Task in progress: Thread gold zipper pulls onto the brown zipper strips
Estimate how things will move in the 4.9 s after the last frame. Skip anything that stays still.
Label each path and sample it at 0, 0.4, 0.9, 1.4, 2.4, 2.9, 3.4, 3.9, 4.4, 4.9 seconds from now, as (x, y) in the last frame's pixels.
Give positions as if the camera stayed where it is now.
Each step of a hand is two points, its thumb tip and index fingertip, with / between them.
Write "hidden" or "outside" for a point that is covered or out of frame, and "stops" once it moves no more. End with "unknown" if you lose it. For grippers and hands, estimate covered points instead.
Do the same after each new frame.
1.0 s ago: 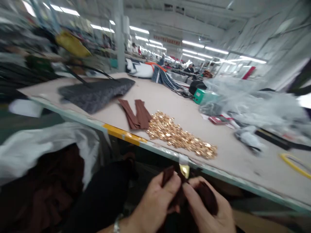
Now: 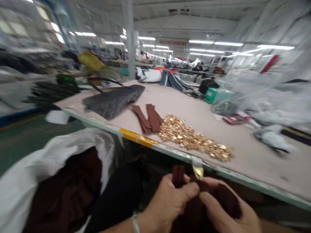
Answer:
bundle of brown zipper strips: (228, 195) (231, 193) (225, 187) (223, 183) (218, 155) (239, 181) (224, 160) (235, 189) (224, 193) (228, 201)
brown zipper strip: (178, 177) (180, 172) (182, 170) (183, 169) (187, 167) (196, 184) (187, 176) (186, 176) (184, 175) (193, 192)
brown zipper strip: (195, 207) (200, 199) (203, 197) (203, 194) (201, 195) hidden hidden hidden hidden hidden
gold zipper pull: hidden hidden hidden hidden hidden hidden hidden (208, 181) (206, 177) (204, 173)
left hand: (209, 187)/(201, 192) (203, 177)/(197, 188) (206, 178)/(199, 187) (206, 175)/(200, 184) (203, 164)/(202, 180) (228, 200)/(217, 202) (207, 183)/(203, 190) (210, 183)/(203, 188) (202, 175)/(200, 184) (227, 215)/(222, 211)

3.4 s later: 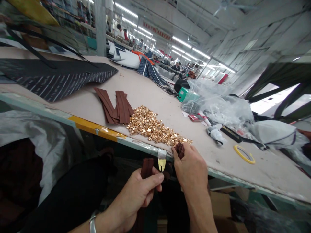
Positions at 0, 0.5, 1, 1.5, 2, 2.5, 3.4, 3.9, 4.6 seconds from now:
bundle of brown zipper strips: (180, 151) (184, 175) (176, 180) (177, 187) (183, 184) (181, 183) (177, 172) (177, 167) (180, 171)
brown zipper strip: (147, 169) (146, 169) (144, 168) (149, 185) (143, 173) (143, 170) (145, 160) (145, 158) (144, 161)
brown zipper strip: hidden hidden hidden hidden (157, 199) (156, 195) (159, 189) stops
gold zipper pull: hidden (165, 171) (164, 167) (162, 164) stops
left hand: (163, 173)/(160, 179) (165, 173)/(159, 178) (161, 166)/(158, 175) (174, 201)/(171, 197) (162, 172)/(156, 180) (163, 174)/(158, 180) (164, 170)/(156, 177) (164, 166)/(159, 174) (162, 163)/(156, 174)
right hand: (176, 149)/(177, 151) (169, 168)/(165, 169) (162, 172)/(158, 167) (157, 182)/(158, 180) (163, 179)/(161, 182) (161, 180)/(163, 178) (165, 170)/(167, 182) (164, 166)/(167, 177) (165, 168)/(167, 176)

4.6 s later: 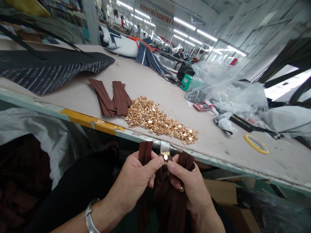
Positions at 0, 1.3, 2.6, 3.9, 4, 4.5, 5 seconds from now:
bundle of brown zipper strips: (186, 164) (180, 150) (190, 147) (199, 174) (189, 178) (184, 193) (190, 178)
brown zipper strip: (145, 154) (150, 153) (150, 163) (152, 176) (155, 183) (158, 183) (158, 183)
left hand: (165, 156)/(159, 168) (163, 149)/(163, 161) (168, 168)/(164, 173) (170, 196)/(165, 198) (172, 206)/(167, 211) (162, 167)/(159, 179) (163, 167)/(158, 177)
right hand: (168, 162)/(171, 169) (171, 143)/(175, 153) (184, 142)/(189, 149) (171, 168)/(174, 164) (165, 176)/(166, 173) (165, 183)/(161, 183) (166, 174)/(167, 179)

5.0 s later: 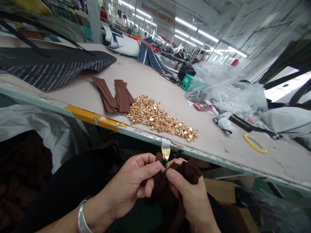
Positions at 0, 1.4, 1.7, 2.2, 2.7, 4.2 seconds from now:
bundle of brown zipper strips: (190, 173) (183, 159) (188, 159) (185, 160) stops
left hand: (164, 162)/(159, 172) (169, 155)/(162, 164) (167, 157)/(161, 169) (166, 154)/(159, 166) (164, 155)/(156, 167) (165, 157)/(157, 169)
right hand: (167, 169)/(167, 173) (167, 158)/(169, 167) (170, 154)/(169, 160) (168, 160)/(170, 162) (168, 163)/(171, 166) (168, 163)/(170, 165)

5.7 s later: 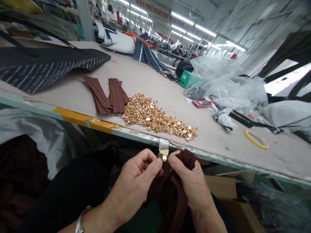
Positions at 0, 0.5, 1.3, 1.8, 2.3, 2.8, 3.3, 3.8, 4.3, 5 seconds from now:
bundle of brown zipper strips: (187, 161) (184, 153) (181, 169) (183, 166) (185, 166) (185, 166) (186, 164) (189, 158) (185, 161) (185, 160)
left hand: (163, 158)/(158, 172) (162, 153)/(160, 169) (168, 157)/(162, 169) (165, 158)/(156, 170) (163, 165)/(153, 175) (163, 167)/(152, 177) (165, 163)/(156, 174) (167, 157)/(160, 169) stops
right hand: (168, 157)/(168, 164) (170, 146)/(171, 155) (159, 174)/(165, 181) (165, 161)/(166, 170) (165, 164)/(168, 173) (167, 167)/(170, 174) (166, 162)/(169, 172) (169, 155)/(171, 165) (165, 162)/(167, 169) (165, 159)/(167, 170)

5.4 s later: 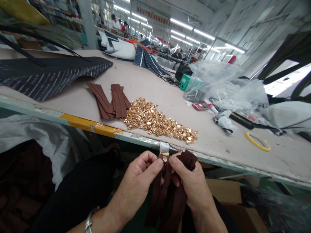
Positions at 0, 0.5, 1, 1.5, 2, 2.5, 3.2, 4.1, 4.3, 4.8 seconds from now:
bundle of brown zipper strips: (188, 161) (185, 141) (194, 160) (209, 179) (182, 183) (188, 177) (187, 169) (186, 167) (186, 167) (186, 164)
brown zipper strip: (162, 177) (161, 177) (167, 168) (158, 189) (160, 181) (160, 182) (160, 182) (160, 181) (161, 181) (161, 177)
left hand: (164, 158)/(160, 169) (164, 150)/(165, 160) (171, 161)/(165, 166) (162, 148)/(167, 164) (170, 164)/(170, 170) (167, 160)/(161, 171) (166, 166)/(154, 172) (166, 163)/(157, 172) (166, 163)/(156, 172) (167, 160)/(158, 170)
right hand: (169, 156)/(169, 168) (174, 134)/(180, 148) (181, 146)/(173, 153) (189, 174)/(194, 181) (160, 182)/(164, 192) (165, 176)/(168, 181) (167, 164)/(168, 175) (168, 163)/(169, 174) (167, 163)/(169, 174) (167, 161)/(167, 169)

